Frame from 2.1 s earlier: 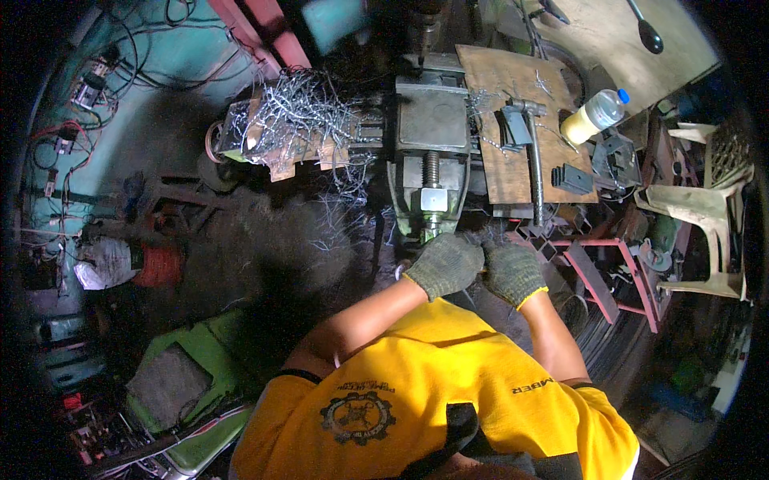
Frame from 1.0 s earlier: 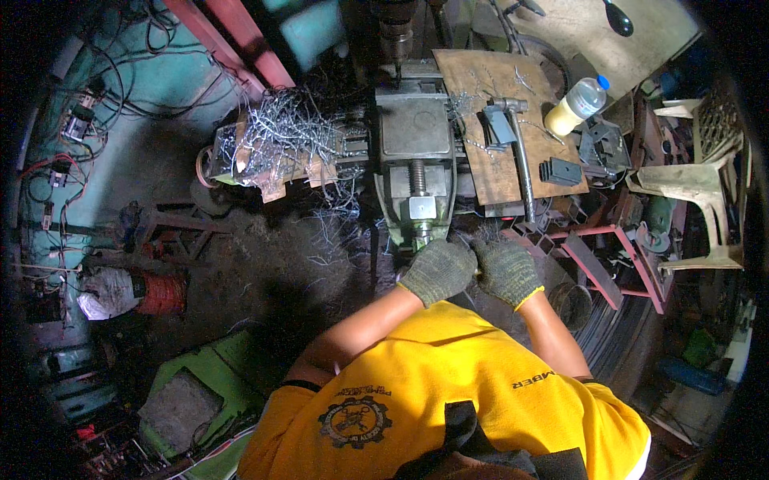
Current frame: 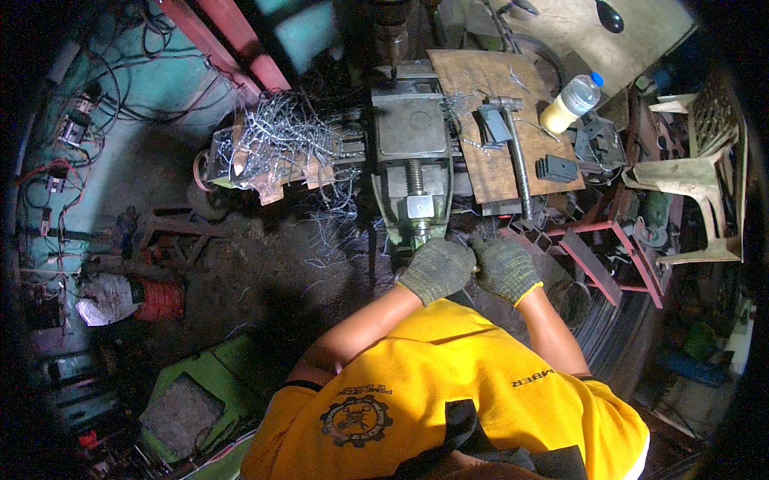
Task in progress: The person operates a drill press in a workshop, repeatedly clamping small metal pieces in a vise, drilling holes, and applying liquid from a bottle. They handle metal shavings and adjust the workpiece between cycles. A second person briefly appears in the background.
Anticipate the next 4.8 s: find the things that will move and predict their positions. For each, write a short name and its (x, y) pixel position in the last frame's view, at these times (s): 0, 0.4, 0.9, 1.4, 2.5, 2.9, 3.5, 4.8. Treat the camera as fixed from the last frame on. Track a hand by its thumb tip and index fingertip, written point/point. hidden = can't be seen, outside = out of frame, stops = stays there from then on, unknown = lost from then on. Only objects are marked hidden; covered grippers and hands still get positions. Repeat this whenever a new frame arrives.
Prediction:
clear plastic bottle with blue cap and yellowish liquid: (570, 103) (570, 103) (570, 103) (570, 103) (451, 85) (442, 82) (440, 81) (493, 55)
left hand: (470, 270)/(459, 265) (468, 268)/(459, 264) (466, 266)/(456, 263) (456, 265)/(452, 261) (460, 262)/(446, 251) (462, 264)/(441, 254) (480, 263)/(437, 252) (471, 256)/(461, 238)
right hand: (478, 265)/(475, 245) (479, 263)/(477, 247) (473, 263)/(472, 246) (556, 121)/(587, 109) (462, 89)/(442, 64) (454, 85)/(431, 60) (453, 87)/(434, 64) (478, 79)/(486, 38)

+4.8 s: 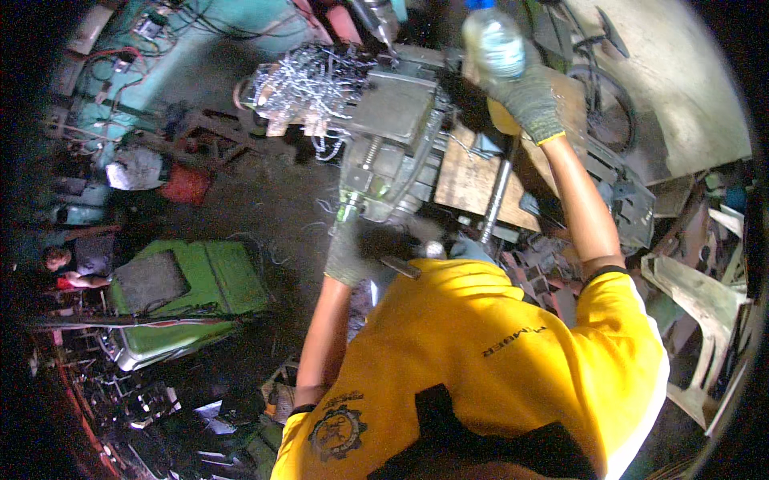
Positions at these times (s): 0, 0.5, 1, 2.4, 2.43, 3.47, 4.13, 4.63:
clear plastic bottle with blue cap and yellowish liquid: (497, 54) (605, 120) (601, 134) stops
left hand: (401, 248)/(400, 227) (394, 240)/(385, 234) (395, 243)/(388, 241) (415, 209)/(412, 202) (414, 209)/(411, 201) (407, 250)/(397, 246) (394, 250)/(391, 245) (395, 250)/(395, 246)
right hand: (482, 78)/(509, 39) (573, 120)/(618, 113) (594, 148)/(601, 129) (398, 250)/(356, 214) (398, 250)/(356, 215) (403, 249)/(387, 210) (388, 245)/(380, 214) (392, 244)/(383, 213)

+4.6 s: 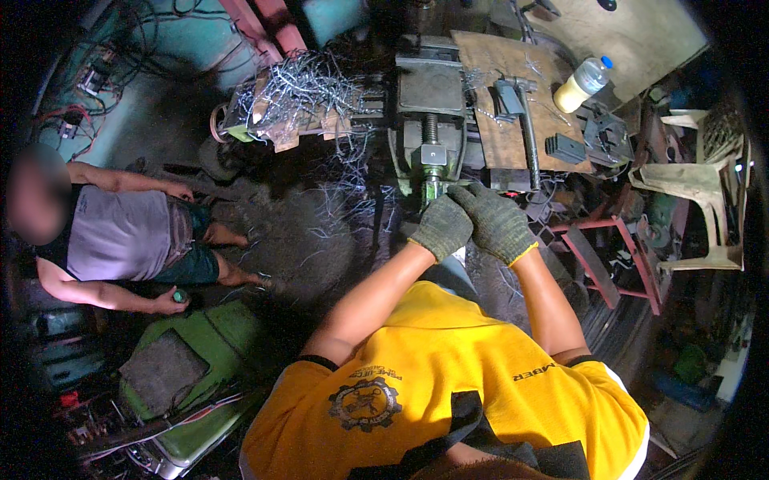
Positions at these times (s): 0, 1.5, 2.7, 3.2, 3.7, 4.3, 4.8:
small dark rectangular metal plate: (568, 146) (568, 146) (557, 150) (562, 149) (554, 143) (555, 127) (557, 129)
left hand: (459, 227)/(454, 225) (459, 225)/(453, 223) (473, 223)/(478, 206) (482, 221)/(480, 210) (469, 206)/(468, 199) (452, 201)/(451, 188) (452, 203)/(448, 190)
right hand: (468, 215)/(451, 188) (465, 214)/(452, 192) (560, 160)/(556, 138) (556, 163)/(550, 149) (548, 148)/(546, 144) (556, 138)/(548, 122) (557, 140)/(555, 126)

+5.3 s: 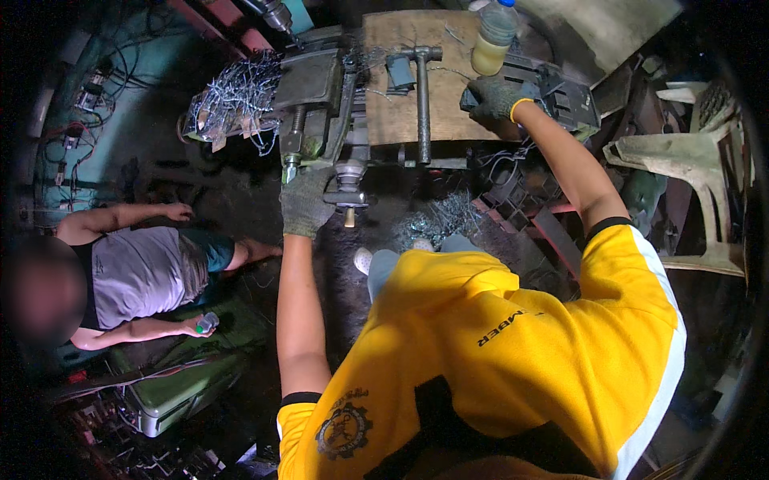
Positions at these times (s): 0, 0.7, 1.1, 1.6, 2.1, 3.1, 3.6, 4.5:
left hand: (331, 182)/(330, 171) (339, 198)/(336, 179) (353, 214)/(353, 204) (358, 218)/(353, 211) (359, 218)/(357, 209) (354, 224)/(360, 205) (356, 221)/(361, 201) (350, 220)/(372, 195)
right hand: (476, 113)/(475, 94) (342, 223)/(329, 202) (347, 213)/(358, 192) (351, 216)/(366, 206) (357, 209)/(371, 182) (351, 212)/(364, 191) (345, 210)/(362, 190) (348, 219)/(353, 192)

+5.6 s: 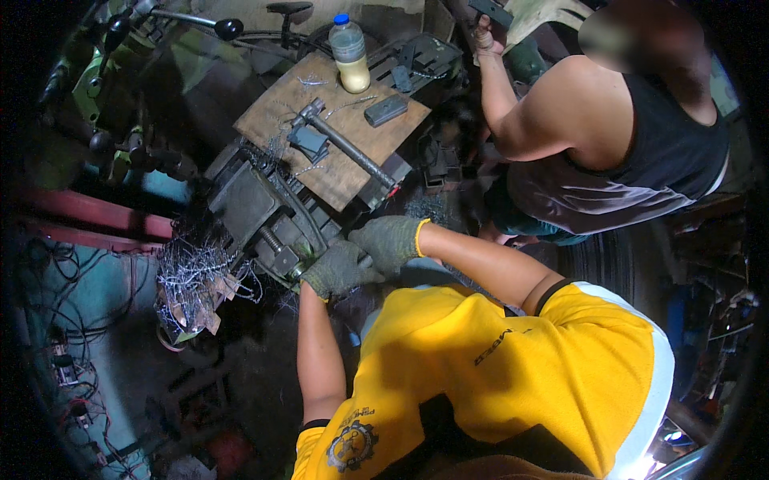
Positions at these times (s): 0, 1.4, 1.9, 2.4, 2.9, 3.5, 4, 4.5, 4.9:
left hand: (381, 275)/(365, 258) (384, 276)/(371, 261) (383, 278)/(374, 257) (381, 277)/(376, 252) (381, 277)/(375, 254) (378, 280)/(375, 249) (384, 277)/(373, 261) (388, 274)/(377, 262) (392, 269)/(379, 245)
right hand: (377, 277)/(362, 256) (382, 270)/(361, 252) (380, 270)/(363, 247) (377, 270)/(363, 248) (383, 273)/(364, 250) (377, 271)/(361, 250) (382, 264)/(364, 242) (380, 260)/(367, 239) (384, 268)/(347, 237)

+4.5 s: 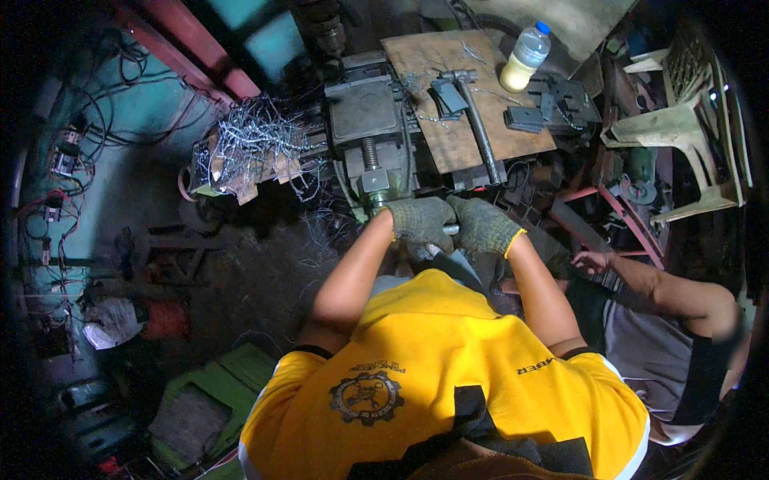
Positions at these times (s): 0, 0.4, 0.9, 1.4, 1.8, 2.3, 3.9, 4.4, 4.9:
clear plastic bottle with blue cap and yellowish liquid: (525, 58) (525, 58) (523, 60) (429, 41) (388, 58) (380, 54) (379, 52) (405, 37) (518, 51)
left hand: (448, 253)/(441, 237) (455, 251)/(454, 224) (427, 196)/(419, 184) (405, 193)/(398, 181) (404, 182)/(397, 171) (405, 182)/(395, 172) (401, 181)/(391, 170) (401, 183)/(393, 171) (393, 187)/(386, 175)
right hand: (448, 237)/(447, 212) (452, 246)/(438, 199) (514, 72)/(537, 51) (443, 54)/(426, 20) (406, 54)/(380, 39) (395, 53)/(369, 37) (397, 53)/(364, 32) (413, 55)/(405, 23) (500, 60)/(516, 40)

